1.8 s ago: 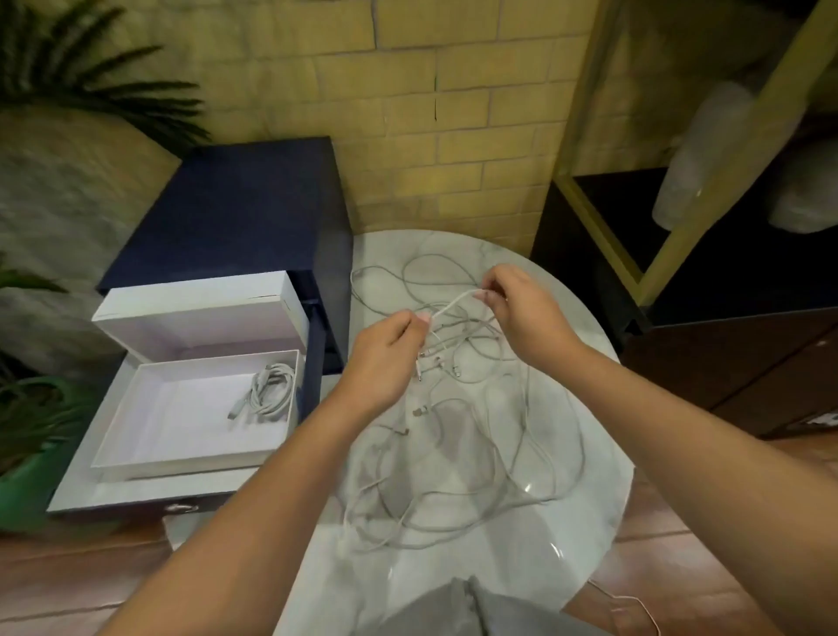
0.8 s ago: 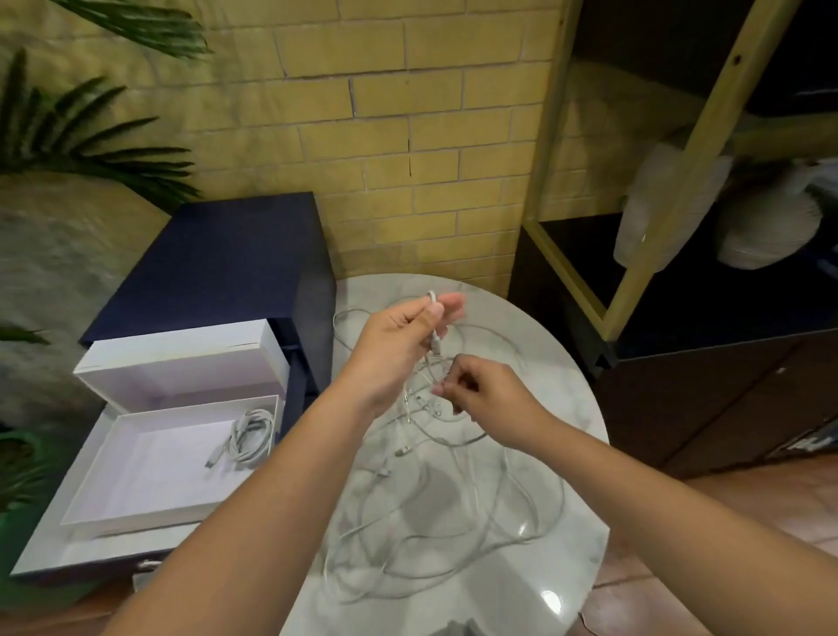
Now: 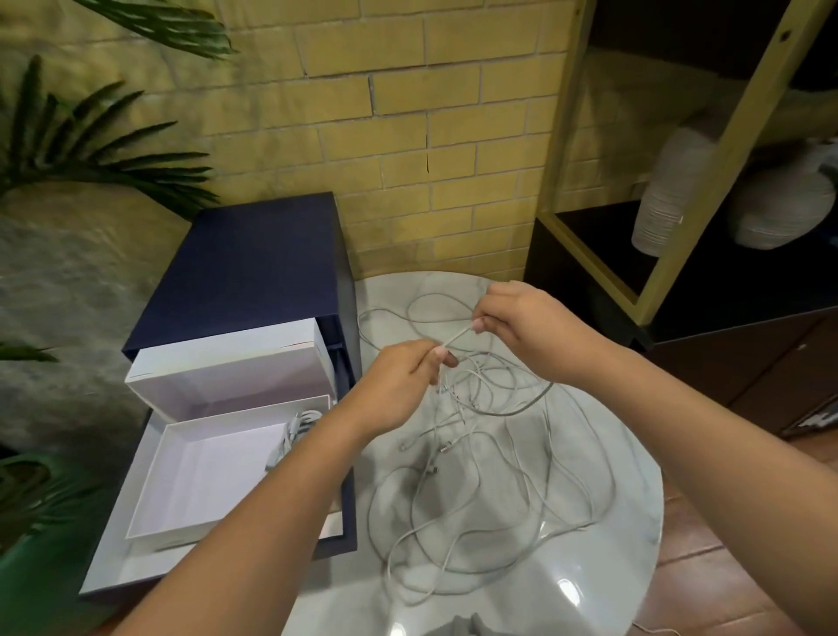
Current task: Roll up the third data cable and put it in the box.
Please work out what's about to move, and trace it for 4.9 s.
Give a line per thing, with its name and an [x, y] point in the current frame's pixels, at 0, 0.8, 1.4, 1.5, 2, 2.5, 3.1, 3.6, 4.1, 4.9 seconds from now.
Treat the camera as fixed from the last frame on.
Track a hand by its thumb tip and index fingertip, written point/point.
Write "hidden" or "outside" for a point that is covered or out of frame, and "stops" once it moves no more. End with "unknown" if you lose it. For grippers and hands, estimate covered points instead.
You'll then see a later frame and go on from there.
white data cable: [454, 341] [430, 337] [445, 357] [445, 355] [449, 331] [423, 313] [425, 346] [431, 354] [435, 364] [435, 333]
left hand: [443, 342]/[458, 364] [421, 291]/[444, 284] [449, 365]/[442, 338] [439, 359]/[434, 354] [435, 326]/[458, 352] [416, 299]/[447, 284] [425, 332]/[438, 317] [432, 346]/[436, 320] [438, 370]/[436, 383] [430, 317]/[451, 296]
right hand: [473, 319]/[477, 325] [484, 414]/[446, 405] [487, 353]/[476, 354] [471, 348]/[475, 356] [471, 322]/[465, 326] [483, 336]/[479, 350] [458, 394]/[447, 393] [452, 399]/[449, 395] [472, 329]/[488, 342] [462, 360]/[464, 373]

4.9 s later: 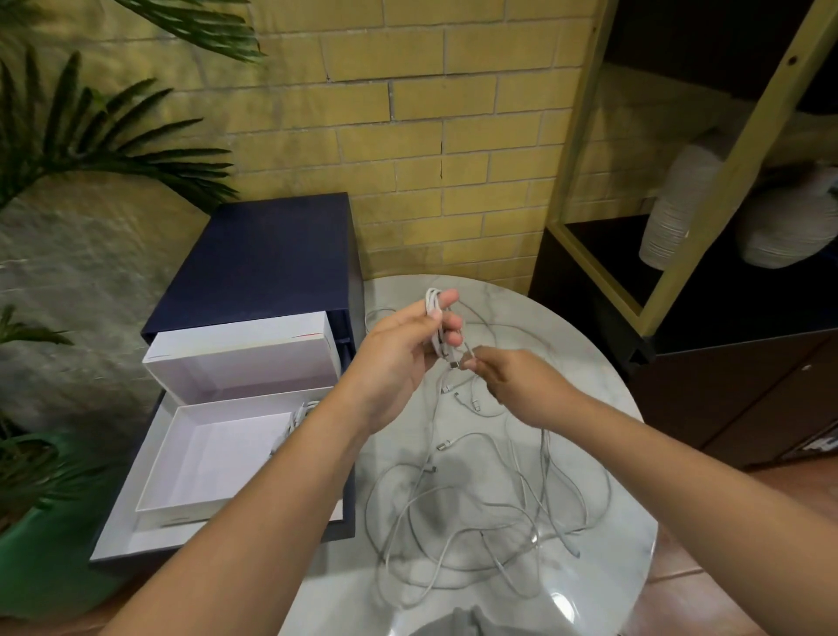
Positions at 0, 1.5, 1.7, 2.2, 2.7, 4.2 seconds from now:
white data cable: [441, 330] [445, 357] [449, 352] [450, 361] [437, 336] [447, 386]
left hand: [437, 314]/[459, 295] [453, 352]/[465, 367] [441, 342]/[468, 366] [439, 329]/[448, 359] [408, 307]/[436, 318] [462, 398]/[475, 393]
right hand: [465, 358]/[467, 371] [471, 345]/[470, 345] [492, 343]/[474, 339] [487, 334]/[480, 336] [480, 366]/[480, 383] [474, 383]/[471, 362]

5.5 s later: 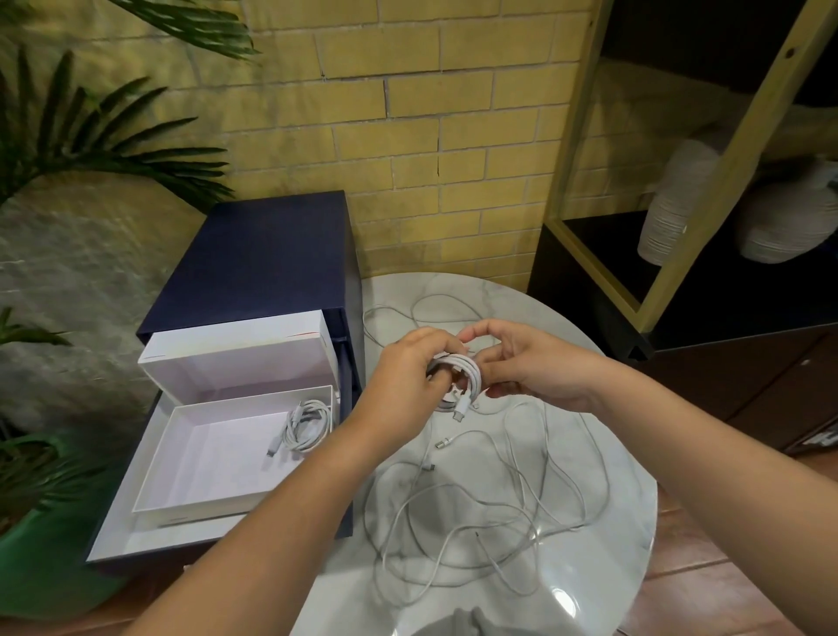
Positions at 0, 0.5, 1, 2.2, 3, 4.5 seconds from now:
white data cable: [456, 379] [461, 401] [456, 390] [444, 391] [446, 389] [458, 375]
left hand: [451, 365]/[470, 362] [452, 381]/[487, 375] [442, 373]/[466, 369] [442, 352]/[445, 380] [446, 350]/[440, 378] [468, 377]/[468, 360]
right hand: [465, 373]/[453, 345] [472, 358]/[465, 355] [479, 349]/[470, 353] [470, 370]/[463, 389] [468, 363]/[465, 364] [459, 361]/[452, 346]

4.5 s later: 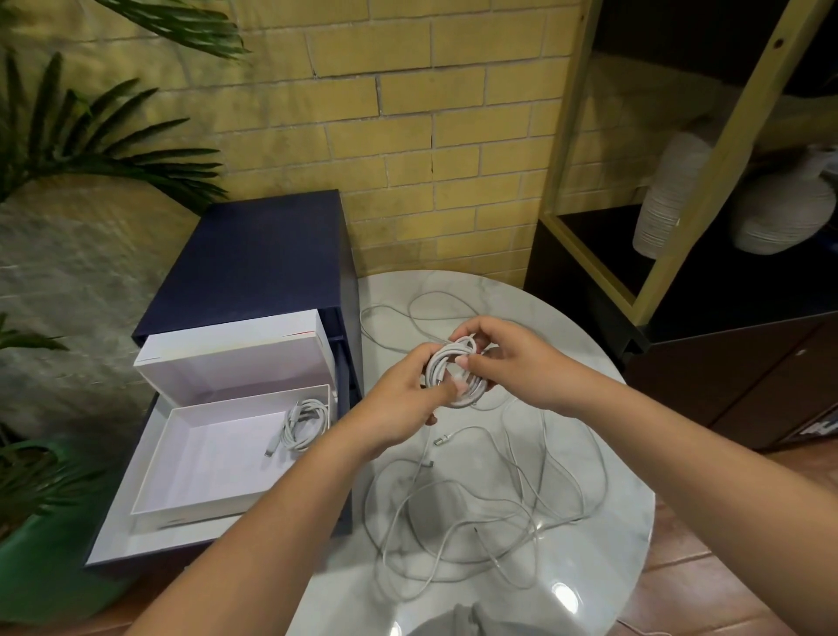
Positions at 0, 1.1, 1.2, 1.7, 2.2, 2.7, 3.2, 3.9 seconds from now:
white data cable: [454, 371] [447, 375] [445, 376] [450, 366] [451, 347] [439, 350] [442, 351] [461, 360]
left hand: [464, 373]/[463, 356] [438, 347]/[434, 361] [437, 345]/[433, 358] [442, 340]/[438, 342] [437, 354]/[438, 347] [414, 341]/[434, 330] [420, 346]/[434, 347] [441, 341]/[458, 330]
right hand: [455, 357]/[447, 342] [455, 371]/[451, 351] [455, 365]/[449, 351] [450, 379]/[446, 339] [449, 364]/[456, 336] [450, 374]/[434, 336] [449, 370]/[446, 333] [457, 376]/[452, 358]

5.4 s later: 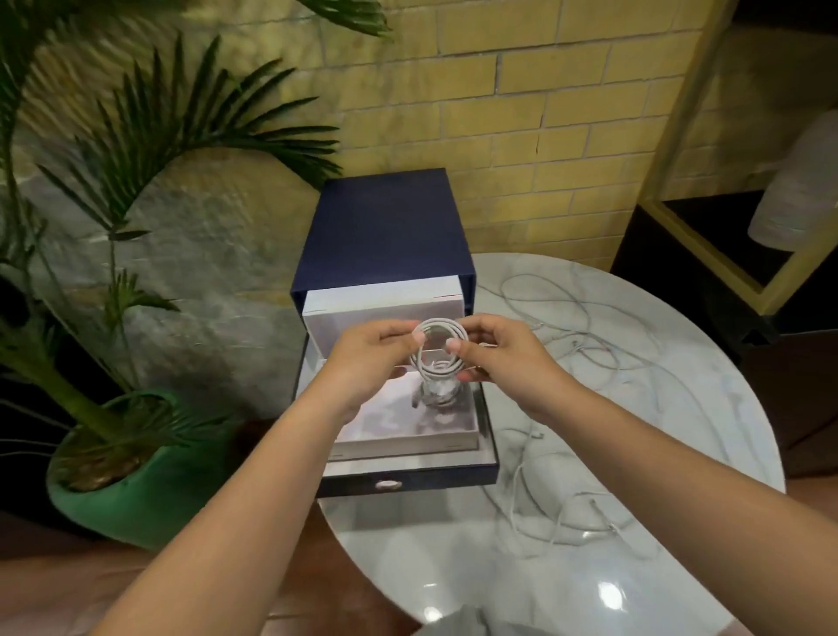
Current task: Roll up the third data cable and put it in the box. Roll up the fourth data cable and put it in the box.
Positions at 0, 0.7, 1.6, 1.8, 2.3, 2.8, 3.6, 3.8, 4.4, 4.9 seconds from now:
white data cable: [439, 348] [387, 388] [400, 388] stops
white data cable: [574, 496] [574, 496] [574, 496] [574, 496] [574, 496] [574, 496] [567, 485] [575, 485] [603, 434] [604, 302]
left hand: [421, 330]/[429, 323] [377, 373]/[369, 389] [391, 378]/[384, 364] [403, 400]/[393, 363] [412, 396]/[395, 364] [365, 371]/[384, 361] [578, 411]/[591, 408] [596, 436]/[605, 435] [653, 451]/[641, 469] [630, 317]/[641, 356]
right hand: [447, 343]/[442, 331] [447, 406]/[449, 362] [448, 409]/[450, 366] [449, 412]/[449, 367] [449, 411]/[450, 370] [450, 405]/[450, 368] [605, 410]/[609, 413] [624, 466]/[617, 448] [662, 356]/[648, 359] [714, 272]/[705, 279]

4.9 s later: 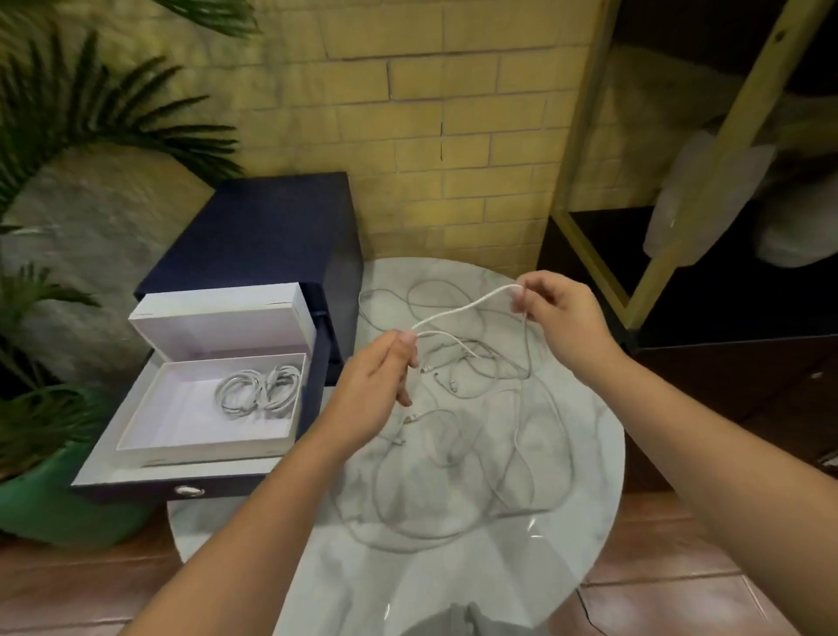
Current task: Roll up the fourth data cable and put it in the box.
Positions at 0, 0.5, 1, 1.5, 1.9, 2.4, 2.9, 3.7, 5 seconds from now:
white data cable: [458, 312] [433, 328] [435, 326] [447, 292] [425, 291] [424, 335] [429, 292] [428, 309] [415, 285]
left hand: [407, 331]/[413, 371] [436, 271]/[469, 272] [434, 330]/[451, 332] [426, 295]/[451, 318] [422, 274]/[445, 253] [416, 330]/[434, 312] [412, 285]/[443, 291] [426, 326]/[439, 305] [426, 291]/[439, 269]
right hand: [514, 288]/[509, 295] [446, 362]/[461, 373] [433, 359]/[433, 361] [489, 276]/[480, 279] [466, 337]/[453, 345] [443, 335]/[442, 351] [478, 287]/[473, 304] [446, 352]/[434, 358] [450, 357]/[430, 363]

